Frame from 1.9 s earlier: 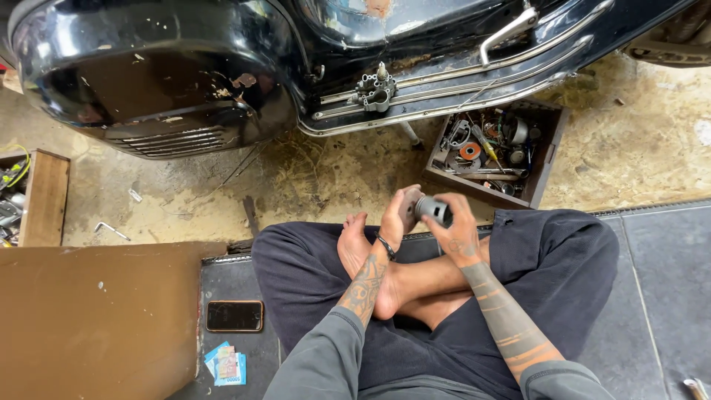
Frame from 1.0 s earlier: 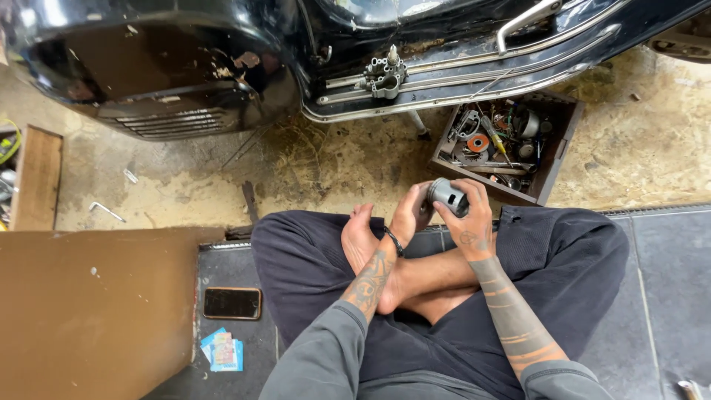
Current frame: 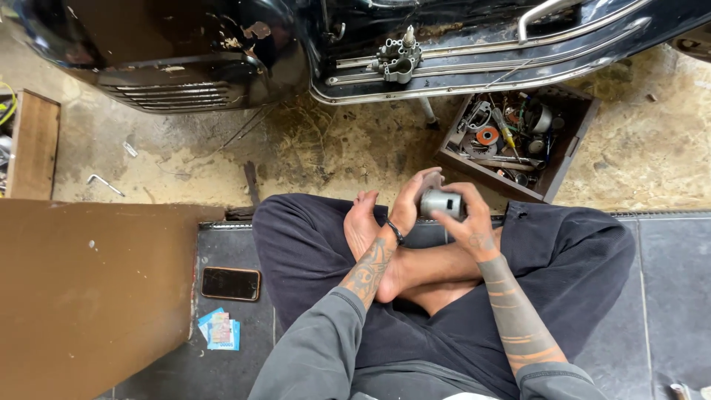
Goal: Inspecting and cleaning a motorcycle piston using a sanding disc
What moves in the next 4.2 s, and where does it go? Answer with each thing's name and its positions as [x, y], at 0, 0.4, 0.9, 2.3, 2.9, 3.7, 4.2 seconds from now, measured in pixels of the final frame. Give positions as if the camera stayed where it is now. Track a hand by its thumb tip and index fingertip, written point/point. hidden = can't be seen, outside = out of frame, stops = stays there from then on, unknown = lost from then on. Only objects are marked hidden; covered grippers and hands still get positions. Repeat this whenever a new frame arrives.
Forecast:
silver metal piston: [441, 206] [439, 205] [441, 203] [455, 192] [437, 196] [481, 198] [462, 200]
reddish-brown sanding disc: [428, 190] [426, 189] [419, 188] [429, 194] [419, 186] [416, 186] [418, 176]
left hand: [420, 176]/[440, 168] [416, 175]/[441, 168] [407, 172]/[429, 162] [427, 182]/[447, 173] [411, 172]/[437, 165] [402, 170]/[419, 158] [399, 161]/[421, 152]
right hand: [431, 213]/[443, 188] [426, 213]/[444, 190] [430, 208]/[445, 187] [443, 196]/[464, 178] [423, 206]/[443, 186] [505, 184]/[465, 174] [479, 179]/[442, 182]

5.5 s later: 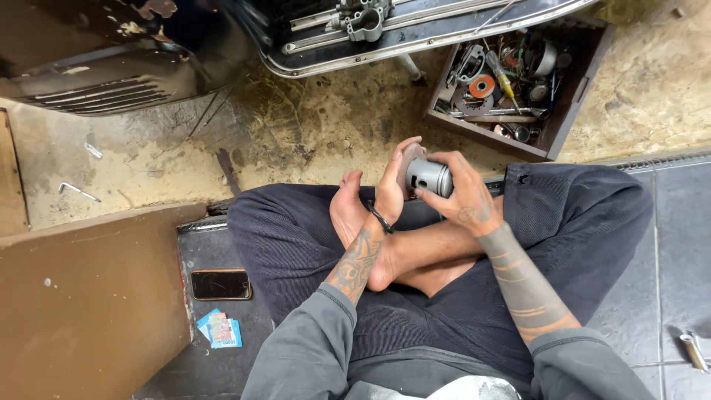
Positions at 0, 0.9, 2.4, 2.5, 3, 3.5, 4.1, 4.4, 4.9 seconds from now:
silver metal piston: [429, 178] [424, 193] [436, 175] [422, 189] [428, 179] [422, 193] [427, 190] [427, 187] [424, 185]
reddish-brown sanding disc: [409, 167] [411, 171] [411, 184] [409, 168] [405, 177] [408, 178] [406, 186] stops
left hand: [400, 152]/[418, 137] [400, 169]/[416, 150] [406, 168]/[425, 148] [396, 166]/[415, 146] [393, 163]/[413, 145] [395, 162]/[422, 150] [402, 158]/[423, 153] [398, 157]/[427, 156] [404, 155]/[427, 157]
right hand: [417, 194]/[429, 157] [410, 207]/[431, 176] [426, 181]/[451, 154] [407, 200]/[429, 165] [413, 194]/[438, 160] [406, 209]/[422, 170] [409, 203]/[428, 159] [409, 198]/[428, 155] [410, 197]/[427, 161]

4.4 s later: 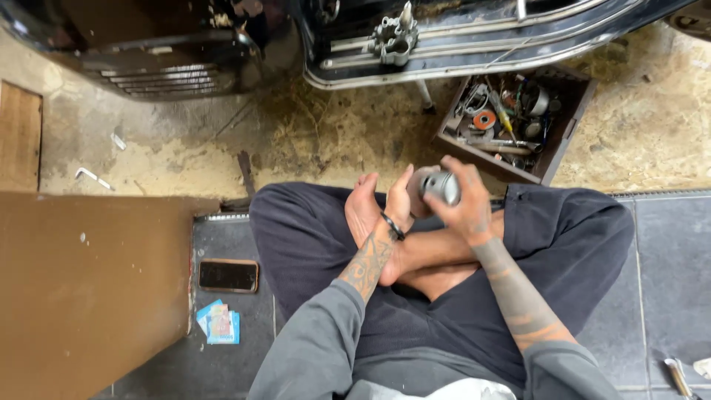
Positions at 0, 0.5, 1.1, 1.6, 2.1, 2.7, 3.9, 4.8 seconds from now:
silver metal piston: [441, 187] [438, 186] [439, 183] [430, 196] [446, 179] [444, 181] [447, 181] [449, 176]
left hand: [413, 165]/[438, 167] [418, 165]/[438, 169] [421, 167]/[438, 169] [420, 168]/[439, 167] [419, 168]/[439, 162] [411, 165]/[430, 156] [407, 164]/[426, 155] [413, 166]/[432, 157]
right hand: [424, 196]/[443, 159] [424, 196]/[441, 166] [425, 193]/[444, 164] [416, 206]/[434, 177] [434, 186]/[455, 162] stops

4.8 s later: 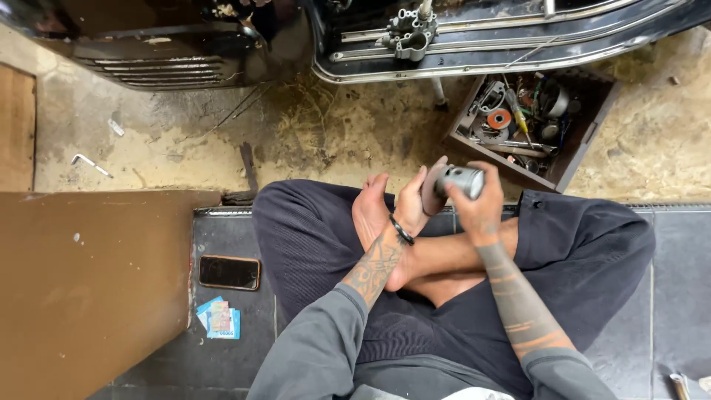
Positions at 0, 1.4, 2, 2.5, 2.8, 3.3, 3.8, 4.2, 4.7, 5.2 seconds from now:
silver metal piston: [462, 181] [446, 192] [449, 189] [459, 178] [459, 180] [459, 183] [441, 200] [453, 188] [441, 205] [457, 187]
right hand: [446, 188]/[471, 165] [431, 201]/[453, 175] [434, 198]/[456, 173] [446, 185]/[466, 163] [445, 188]/[466, 166] [442, 191]/[464, 168] [426, 210]/[445, 183] [438, 198]/[460, 173] [423, 216]/[444, 187] [443, 194]/[465, 171]

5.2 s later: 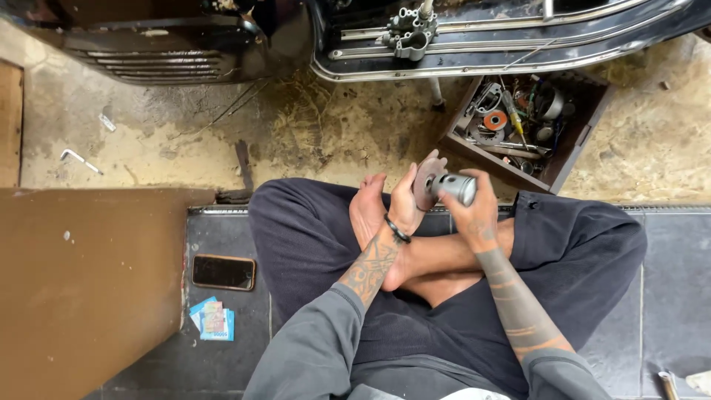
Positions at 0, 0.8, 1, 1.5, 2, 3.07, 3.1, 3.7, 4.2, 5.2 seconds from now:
silver metal piston: [454, 189] [452, 191] [443, 198] [461, 181] [444, 195] [453, 179] [449, 184] [458, 178] [453, 185] [454, 185]
left hand: [415, 162]/[433, 150] [422, 167]/[439, 156] [420, 167]/[439, 157] [427, 167]/[446, 156] [422, 169]/[442, 158] [429, 170]/[448, 159] [429, 169]/[449, 158] [422, 169]/[446, 158] [419, 167]/[441, 156] [417, 164]/[439, 153]
right hand: [440, 196]/[462, 172] [437, 201]/[456, 176] [427, 208]/[449, 180] [447, 188]/[469, 167] [426, 205]/[448, 179] [437, 189]/[457, 168] [434, 191]/[456, 169] [445, 185]/[468, 163] [437, 194]/[458, 168] [442, 194]/[463, 170]

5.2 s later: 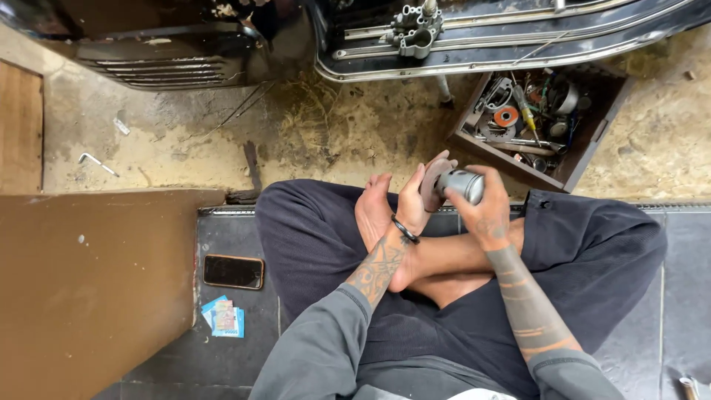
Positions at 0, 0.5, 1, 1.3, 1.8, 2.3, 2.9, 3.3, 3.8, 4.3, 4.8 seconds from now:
silver metal piston: [461, 186] [441, 206] [450, 197] [448, 198] [462, 184] [464, 180] [470, 178] [450, 192] [492, 163] [547, 200] [557, 194]
right hand: [448, 194]/[470, 170] [424, 218]/[443, 187] [435, 207]/[454, 179] [431, 209]/[451, 181] [447, 192]/[471, 167] [450, 189]/[472, 164] [455, 184]/[478, 162] [431, 202]/[455, 173] [480, 171]/[498, 155] [579, 202]/[530, 167] [564, 188]/[531, 154]

